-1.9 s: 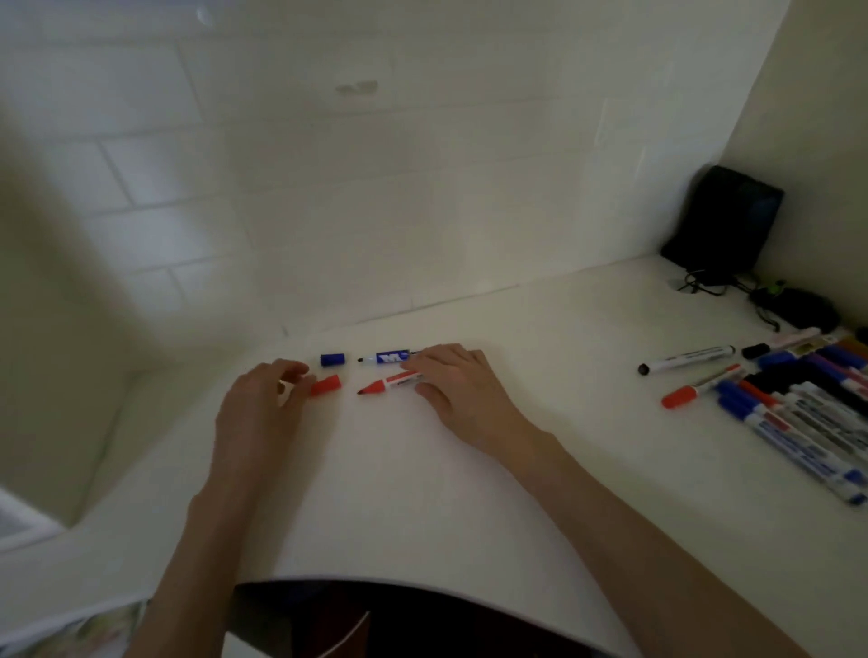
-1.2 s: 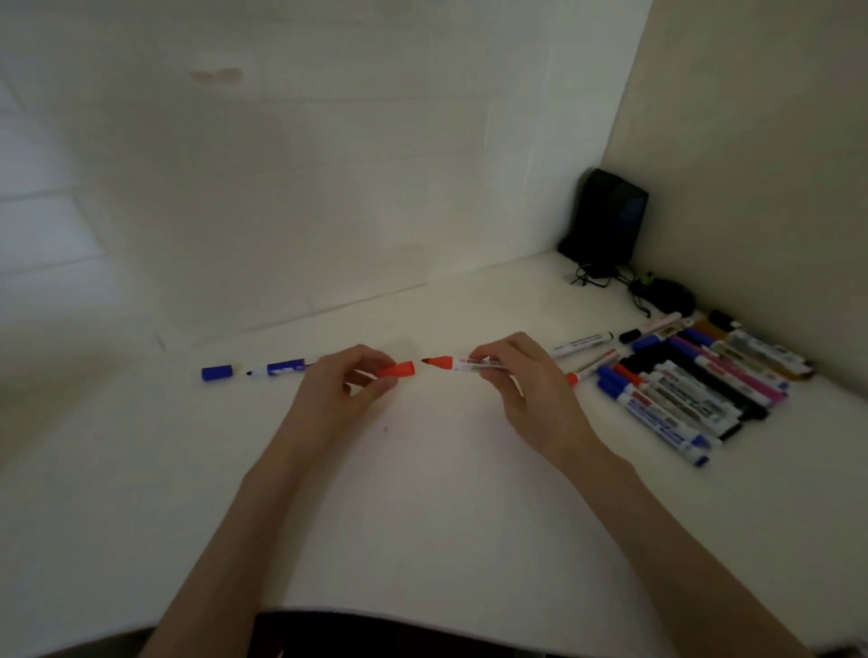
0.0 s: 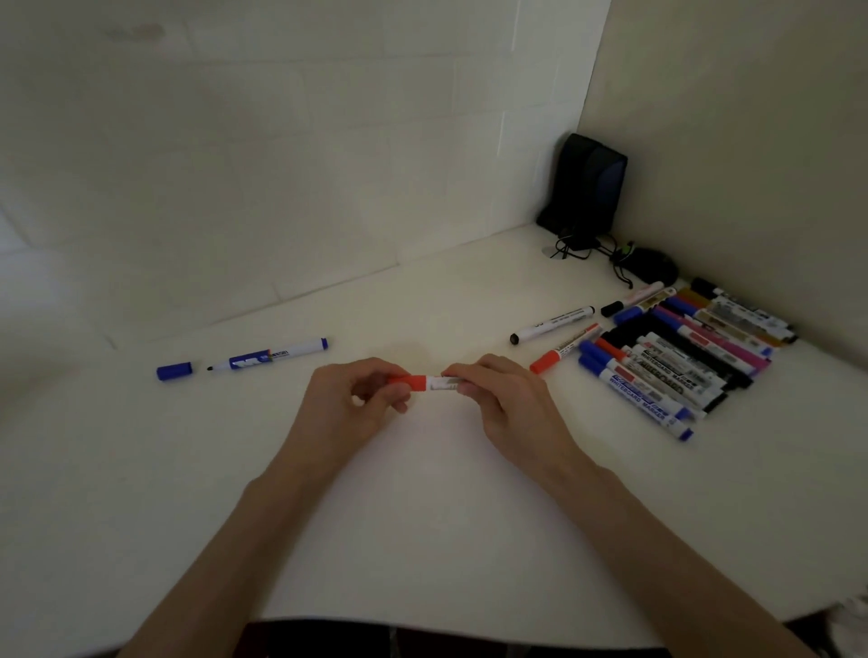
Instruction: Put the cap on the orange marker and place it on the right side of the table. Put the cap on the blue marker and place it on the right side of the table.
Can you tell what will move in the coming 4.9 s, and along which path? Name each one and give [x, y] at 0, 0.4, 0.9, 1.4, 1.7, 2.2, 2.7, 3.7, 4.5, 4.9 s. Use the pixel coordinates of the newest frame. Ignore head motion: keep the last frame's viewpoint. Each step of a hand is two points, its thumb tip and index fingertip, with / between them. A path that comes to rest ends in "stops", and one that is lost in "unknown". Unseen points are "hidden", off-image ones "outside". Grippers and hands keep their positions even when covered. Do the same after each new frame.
orange marker: [450, 384] [503, 397] [615, 391] [604, 389] [605, 386] [607, 386] [628, 398] stops
orange marker cap: [408, 384] [455, 387] [578, 364] stops
blue marker: [269, 355] [269, 355] [269, 355] [269, 355] [269, 355] [269, 355] [269, 355] [434, 355] [505, 363] [494, 381]
blue marker cap: [174, 370] [174, 370] [174, 370] [174, 370] [174, 370] [174, 370] [174, 370] [348, 357] [436, 362] [444, 385]
left hand: [404, 386]/[411, 381] [416, 385]/[419, 361] [400, 377]/[414, 366] [393, 378]/[406, 369] [392, 378]/[406, 368] [388, 377]/[403, 368] [157, 381]/[172, 341] [343, 370]/[344, 357] [428, 368]/[434, 357] [432, 389]/[443, 377]
right hand: [465, 378]/[449, 370] [503, 394]/[500, 383] [613, 397]/[616, 377] [591, 389]/[593, 367] [602, 386]/[599, 368] [596, 387]/[596, 364] [424, 373]/[420, 347] [443, 354]/[431, 346] [520, 364]/[510, 355] [504, 379]/[491, 371]

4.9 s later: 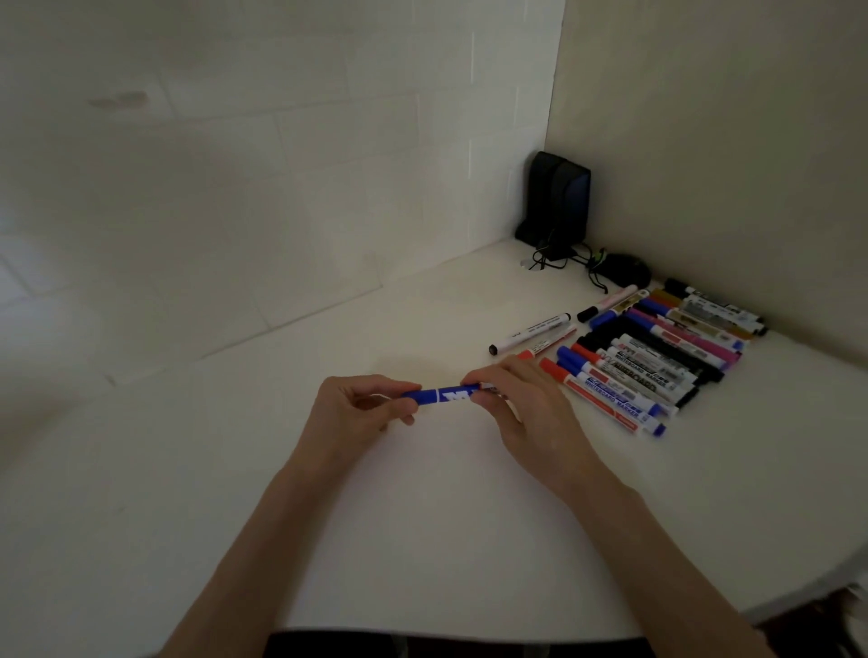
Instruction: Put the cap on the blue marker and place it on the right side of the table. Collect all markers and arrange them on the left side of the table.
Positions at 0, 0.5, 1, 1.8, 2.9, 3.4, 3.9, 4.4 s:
orange marker: [594, 399] [594, 399] [594, 399] [635, 396] hidden hidden hidden hidden
blue marker: [472, 391] [473, 404] [563, 403] [603, 399] hidden hidden hidden hidden
blue marker cap: [422, 397] [427, 412] [513, 378] [560, 359] [543, 349] hidden hidden hidden
bunch of assorted markers: [659, 353] [659, 353] [659, 353] [652, 357] [640, 350] [601, 339] [585, 357] [519, 343]
left hand: [411, 402]/[420, 390] [409, 420]/[419, 413] [420, 383]/[425, 366] [606, 381]/[606, 380] [670, 376]/[564, 355] [621, 339]/[567, 353] [594, 337]/[585, 335] [528, 363]/[499, 302]
right hand: [478, 388]/[467, 381] [480, 396]/[463, 388] [546, 399]/[546, 379] [654, 323]/[656, 308] [654, 303]/[696, 308] [625, 312]/[639, 340] [576, 292]/[566, 341] [497, 347]/[507, 317]

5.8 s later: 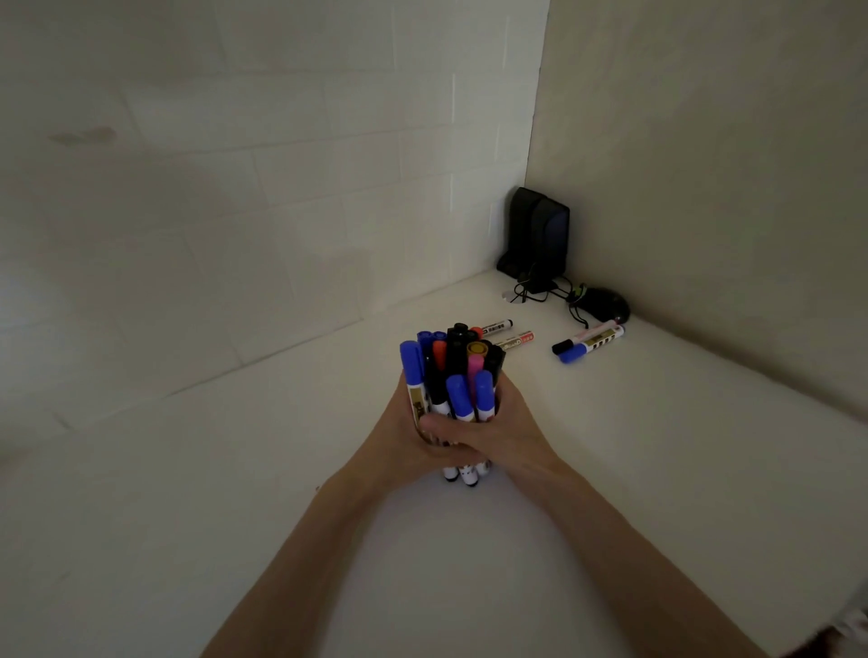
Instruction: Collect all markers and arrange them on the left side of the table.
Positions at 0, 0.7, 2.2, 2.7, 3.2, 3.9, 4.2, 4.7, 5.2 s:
bunch of assorted markers: [453, 396] [452, 398] [428, 396] [417, 393] [390, 387] [321, 360] [318, 347] stops
left hand: [471, 455]/[434, 362] [448, 441]/[414, 341] [452, 460]/[435, 381] [452, 444]/[415, 354] [422, 402]/[395, 366] [328, 392]/[318, 343] [330, 381]/[324, 349] [327, 386]/[321, 333] [322, 384]/[329, 312]
right hand: [430, 424]/[446, 382] [434, 402]/[453, 369] unknown

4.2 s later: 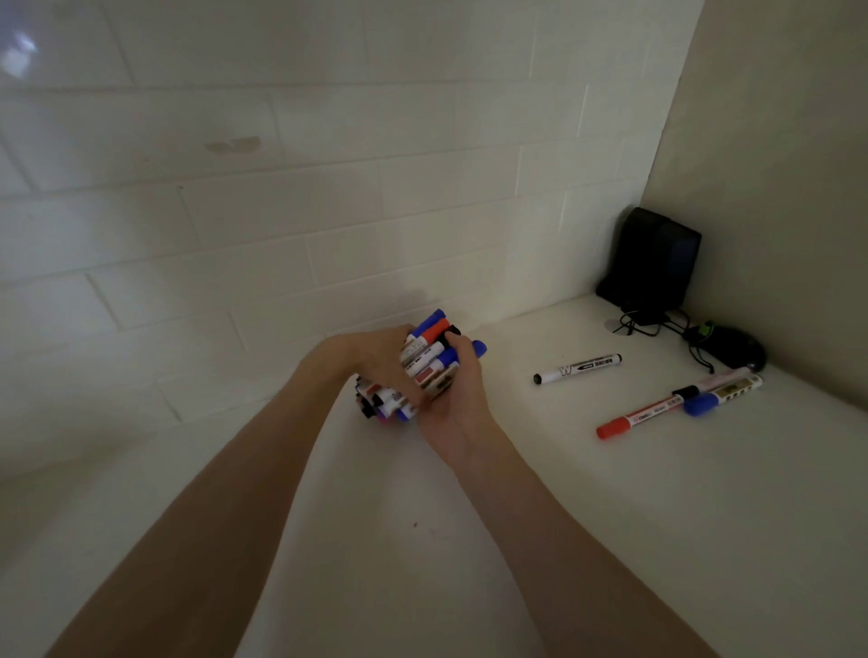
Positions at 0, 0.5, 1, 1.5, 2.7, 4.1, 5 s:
left hand: [429, 406]/[422, 369] [424, 409]/[417, 350] [416, 405]/[426, 330] [444, 409]/[418, 327] [337, 363]/[335, 355] [465, 416]/[420, 335] [458, 400]/[418, 340]
right hand: [441, 334]/[411, 339] [441, 340]/[427, 364] [448, 364]/[476, 336] [447, 359]/[456, 325] [443, 345]/[446, 332] [452, 334]/[456, 329] [440, 334]/[455, 316]

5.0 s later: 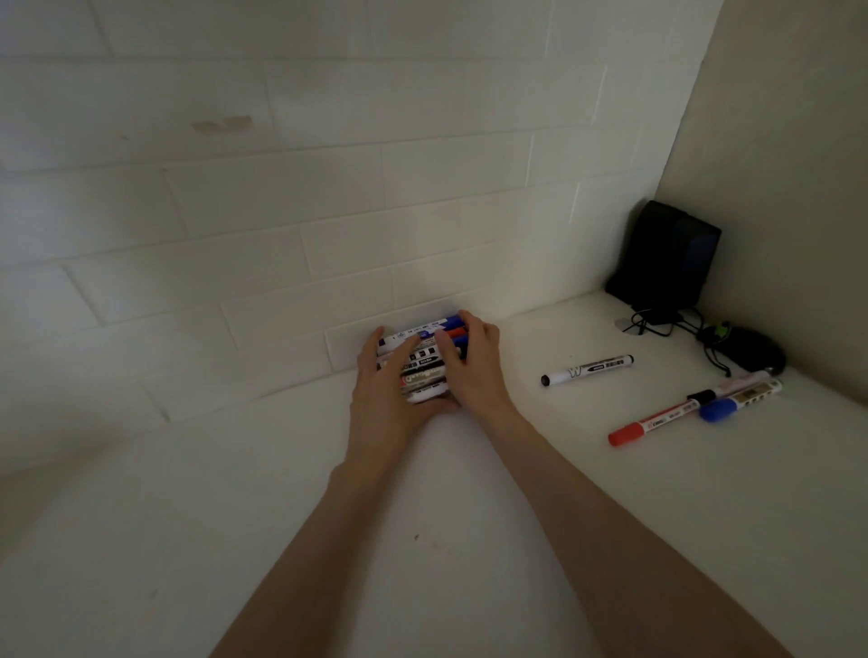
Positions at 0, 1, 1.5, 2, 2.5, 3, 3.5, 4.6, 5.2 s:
bunch of assorted markers: [425, 358] [436, 356] [434, 363] [438, 367] stops
thin white marker with black ends: [587, 369] [455, 411] [471, 397] [494, 397] [472, 424] stops
pair of blue-capped and black-capped markers: [736, 395] [736, 395] [736, 395] [736, 395] [753, 393] [734, 414] [685, 358] [489, 425] [494, 432]
left hand: [462, 403]/[420, 338] [449, 384]/[419, 339] [465, 414]/[420, 339] [467, 412]/[442, 354] [465, 411]/[438, 354] [468, 415]/[436, 355] [473, 405]/[434, 344] [462, 406]/[432, 345] [463, 402]/[434, 345]
right hand: [444, 332]/[460, 313] [469, 410]/[458, 390] [453, 410]/[489, 355] [475, 409]/[497, 354] [689, 398]/[685, 395] [719, 417]/[714, 396] [690, 369]/[687, 359] [492, 409]/[497, 419] [505, 395]/[540, 394]

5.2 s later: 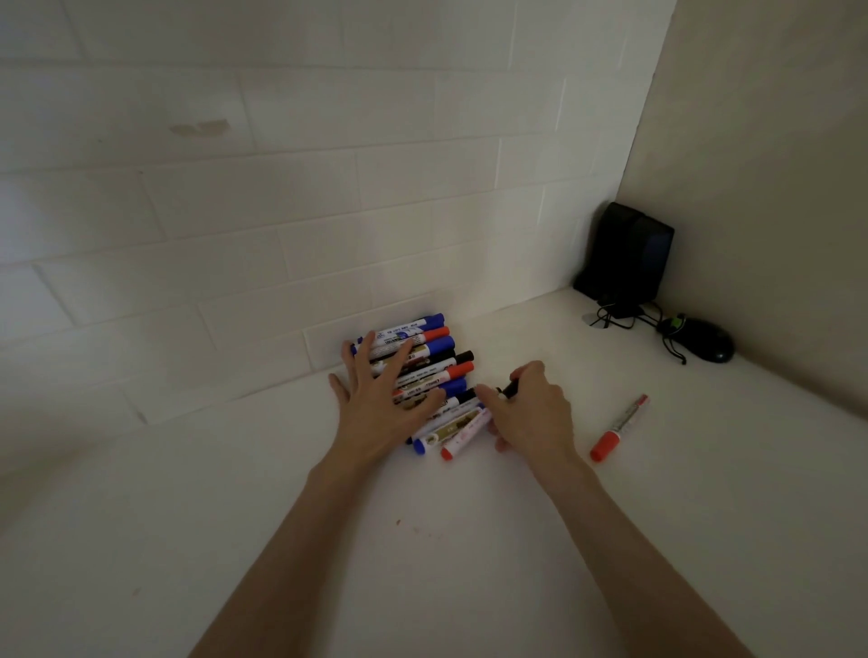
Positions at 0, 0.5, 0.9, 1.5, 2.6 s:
thin marker with orange-red cap: [620, 427] [620, 427] [620, 427] [637, 459] [419, 390]
left hand: [439, 393]/[411, 341] [439, 390]/[409, 338] [437, 387]/[407, 338] [434, 386]/[404, 337] [387, 357]/[368, 335]
right hand: [479, 385]/[512, 384] [471, 397]/[494, 386] [511, 386]/[537, 379] [609, 413]/[600, 411] [440, 372]/[441, 369]

